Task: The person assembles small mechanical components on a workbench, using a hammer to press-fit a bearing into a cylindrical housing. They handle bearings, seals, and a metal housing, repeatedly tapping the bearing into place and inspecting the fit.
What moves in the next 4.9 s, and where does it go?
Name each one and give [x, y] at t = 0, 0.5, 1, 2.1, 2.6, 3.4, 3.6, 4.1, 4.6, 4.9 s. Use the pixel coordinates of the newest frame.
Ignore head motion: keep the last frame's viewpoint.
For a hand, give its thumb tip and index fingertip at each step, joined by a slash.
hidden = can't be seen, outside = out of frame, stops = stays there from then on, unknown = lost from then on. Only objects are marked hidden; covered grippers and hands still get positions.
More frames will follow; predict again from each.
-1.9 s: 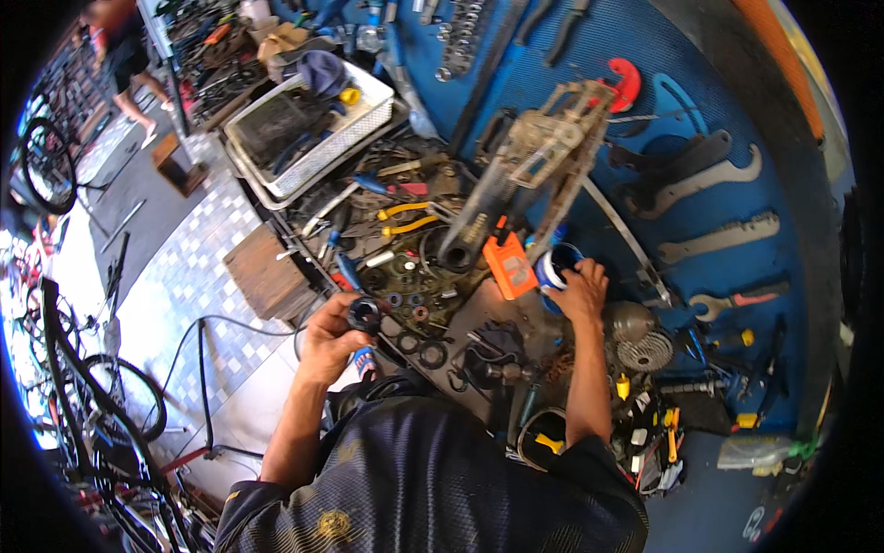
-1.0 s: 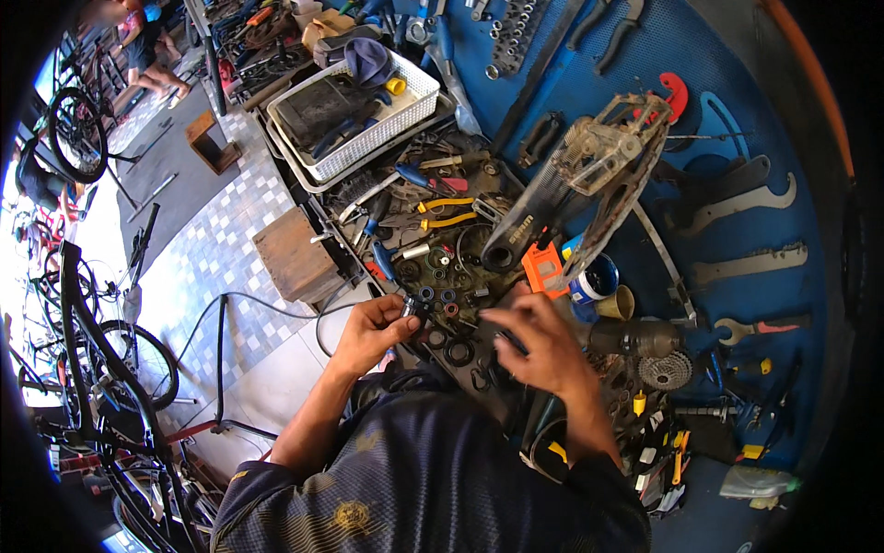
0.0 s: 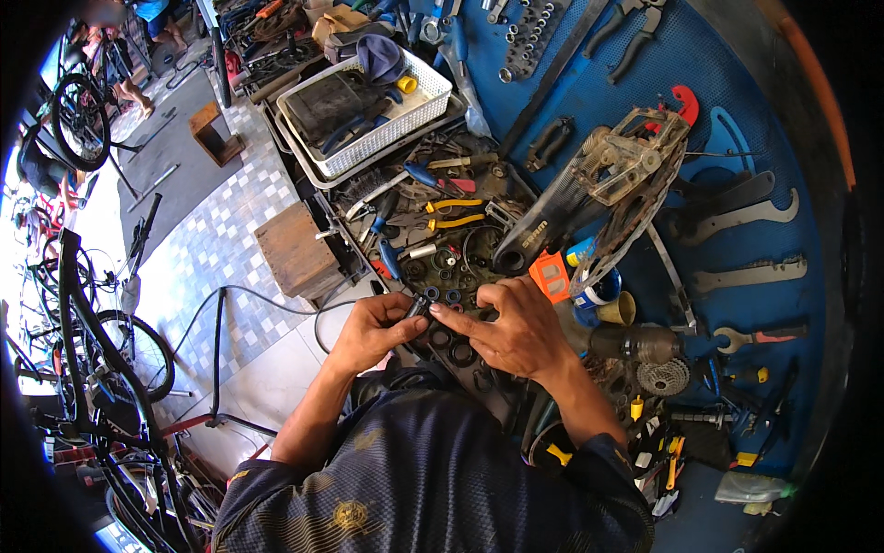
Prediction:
black cylindrical freehub body: [417, 308] [412, 311] [414, 312] [411, 310] [391, 305] [412, 303] [415, 296] [406, 295] [386, 275] [397, 272]
left hand: [424, 321]/[424, 317] [429, 326]/[403, 316] [432, 326]/[407, 309] [389, 298]/[425, 310] [364, 289]/[409, 316] [411, 322]/[408, 286] [406, 313]/[408, 281] [393, 297]/[405, 273] [388, 285]/[390, 268] [379, 268]/[405, 265]
right hand: [471, 328]/[437, 312] [470, 332]/[432, 308] [470, 332]/[434, 308] [479, 322]/[445, 299] [479, 324]/[449, 291] [478, 323]/[460, 279] [475, 331]/[453, 290] [437, 361]/[419, 308] [577, 304]/[588, 287] [589, 304]/[599, 296]

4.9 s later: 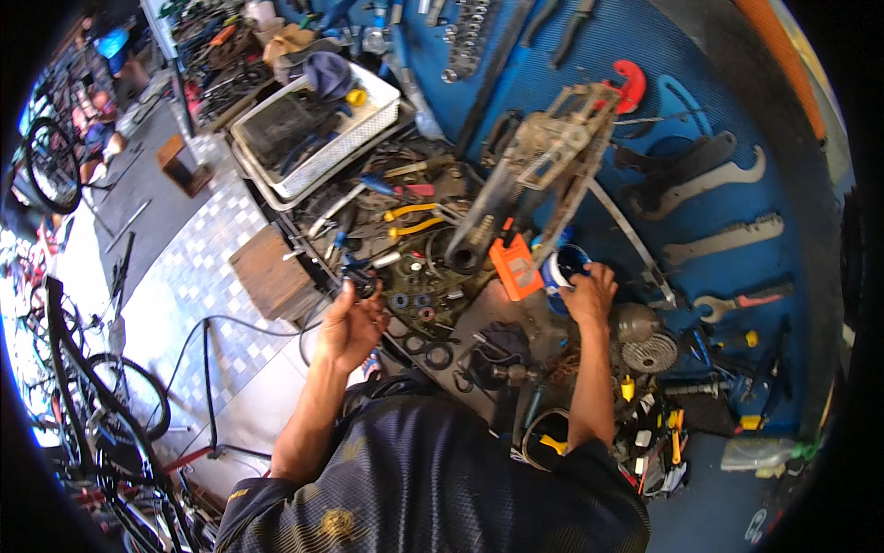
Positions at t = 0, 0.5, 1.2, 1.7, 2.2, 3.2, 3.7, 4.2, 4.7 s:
black cylindrical freehub body: [360, 283] [361, 286] [361, 290] [348, 287] [353, 296] [375, 326] [381, 342] [385, 322] [382, 315]
left hand: [342, 281]/[369, 276] [344, 286]/[370, 283] [361, 296]/[369, 284] [340, 301]/[352, 272] [365, 306]/[348, 279] [359, 305]/[393, 320] [383, 317]/[401, 336] [401, 344]/[401, 308] [399, 336]/[396, 304]
right hand: [563, 292]/[572, 282] [563, 290]/[578, 277] [410, 324]/[376, 294] [438, 319]/[393, 280] [490, 316]/[492, 300] [505, 334]/[508, 313] [434, 334]/[397, 336] [425, 342]/[401, 332] [429, 333]/[406, 315]

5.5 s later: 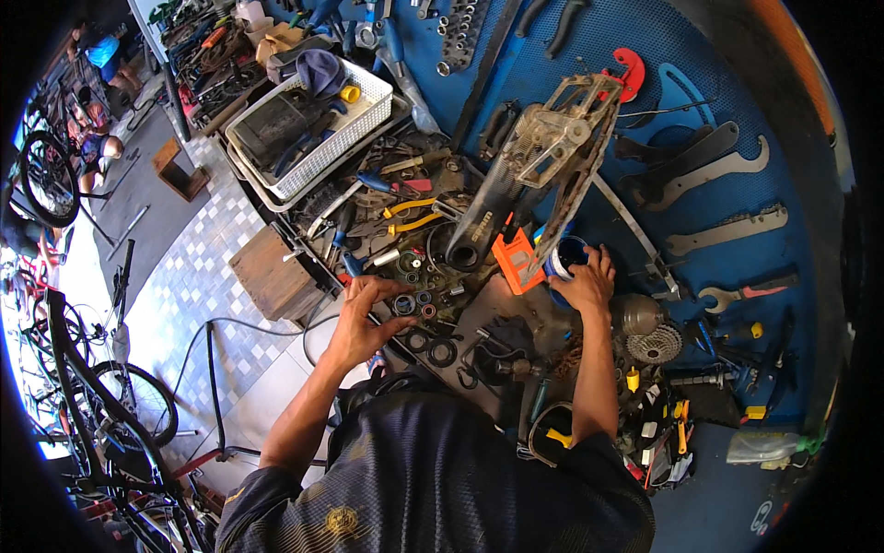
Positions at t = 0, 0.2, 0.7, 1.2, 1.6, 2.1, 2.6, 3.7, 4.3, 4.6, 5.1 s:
black cylindrical freehub body: [383, 311] [384, 311] [399, 326] [399, 331] [393, 308] [392, 314] [381, 318] [347, 329] stops
left hand: [410, 325]/[404, 290] [412, 325]/[404, 291] [411, 336]/[425, 320] [411, 349]/[422, 322] [402, 327]/[407, 289] [404, 332]/[402, 298] [391, 330]/[384, 301] [336, 326]/[339, 311] [330, 323]/[344, 312] stops
right hand: [553, 281]/[570, 275] [559, 280]/[573, 274] [465, 342]/[427, 330] [443, 340]/[423, 332] [466, 325]/[439, 298] [438, 346]/[415, 319] [415, 358]/[395, 323] [455, 309]/[452, 283] [447, 303]/[463, 301] [464, 294]/[471, 295] [449, 295]/[444, 275]

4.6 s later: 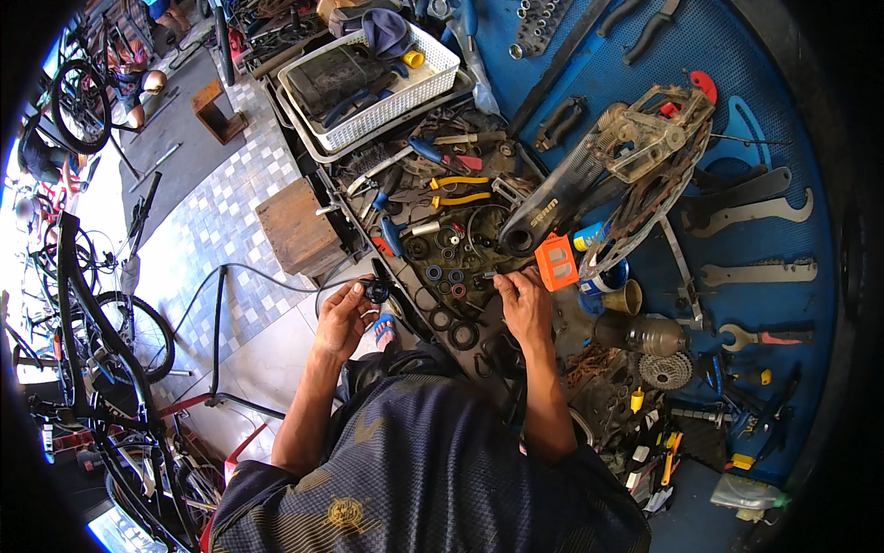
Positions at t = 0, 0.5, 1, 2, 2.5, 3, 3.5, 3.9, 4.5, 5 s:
black cylindrical freehub body: [374, 290] [376, 289] [375, 289] [386, 288] [393, 286] [404, 280] [410, 281] [411, 285] [423, 291] [425, 297]
left hand: [355, 285]/[371, 277] [355, 282]/[374, 278] [357, 278]/[376, 287] [364, 274]/[388, 278] [372, 274]/[392, 269] [383, 268]/[403, 272] [391, 266]/[411, 274] [391, 266]/[412, 268] [416, 327]/[411, 266] [417, 333]/[413, 273]
right hand: [497, 280]/[504, 282] [481, 279]/[480, 258] [478, 278]/[475, 259] [457, 294]/[465, 281] [444, 264]/[446, 247] [423, 284]/[425, 270] [419, 283]/[424, 274] [413, 295]/[420, 259] [425, 327]/[430, 268] [425, 335]/[432, 278]

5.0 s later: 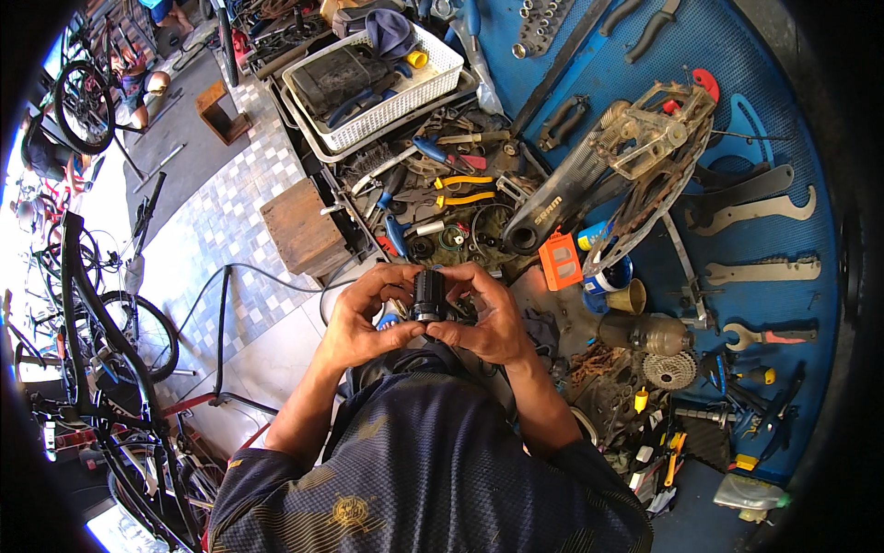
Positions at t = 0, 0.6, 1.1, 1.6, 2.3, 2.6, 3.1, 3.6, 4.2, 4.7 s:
black cylindrical freehub body: [430, 296] [425, 295] [420, 307] [426, 323] [396, 321] [403, 323] [351, 376] [308, 337] [286, 261] [321, 252]
small cartridge bearing: hidden [421, 316] [424, 320] [427, 323] [398, 315] [405, 318] [352, 372] [310, 334] [288, 261] [322, 253]
hammer with black handle: hidden hidden [530, 378] [530, 378] [530, 378] [541, 388] [549, 400] [482, 460] [273, 311] [304, 236]
left hand: [422, 331]/[417, 272] [418, 324]/[414, 272] [416, 325]/[410, 290] [424, 349]/[414, 297] [402, 342]/[398, 322] [408, 348]/[404, 325] [364, 393]/[357, 366] [312, 353]/[307, 330] [284, 270]/[291, 255] [315, 257]/[326, 246]
right hand: [429, 334]/[436, 277] [430, 322]/[432, 275] [422, 329]/[430, 288] [434, 319]/[422, 312] [508, 359]/[527, 348] [520, 387]/[543, 381] [536, 384]/[555, 374] [487, 430]/[505, 401] [281, 348]/[296, 344] [320, 270]/[332, 269]

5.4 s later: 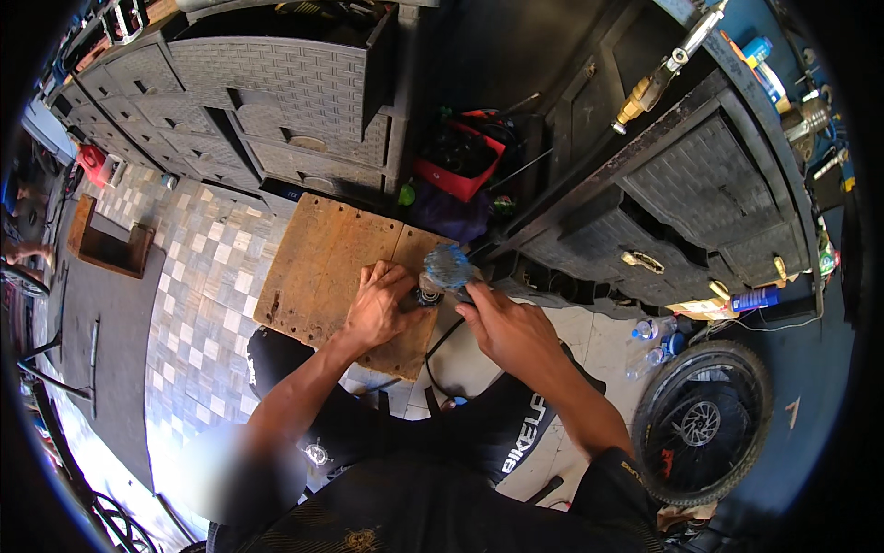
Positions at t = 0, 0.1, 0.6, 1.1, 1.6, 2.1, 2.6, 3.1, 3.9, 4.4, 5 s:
black cylindrical freehub body: [425, 294] [427, 293] [427, 294] [426, 293] [420, 296] [460, 405] [689, 320] [819, 228] [789, 149] [793, 181] [801, 170]
small cartridge bearing: [428, 296] [429, 295] [431, 292] [430, 290] [425, 294] [466, 400] hidden hidden hidden hidden hidden
hammer with black handle: [456, 279] [452, 278] [461, 281] [473, 282] [542, 306] [713, 461] hidden [797, 159] hidden hidden hidden
left hand: [422, 315]/[416, 283] [422, 315]/[417, 281] [422, 313]/[417, 280] [422, 313]/[420, 279] [418, 313]/[418, 282] [467, 431]/[445, 387] [700, 347]/[676, 315] [835, 246]/[810, 221] [814, 179]/[771, 137] [812, 210]/[784, 176] [820, 200]/[796, 175]
right hand: [465, 310]/[477, 290] [464, 307]/[477, 288] [470, 313]/[484, 295] [477, 309]/[491, 290] [534, 333]/[546, 318] [635, 470]/[636, 453] [820, 271]/[821, 261] [774, 188]/[773, 171] [795, 170]/[791, 149] [736, 127]/[723, 92] [722, 122]/[710, 101]

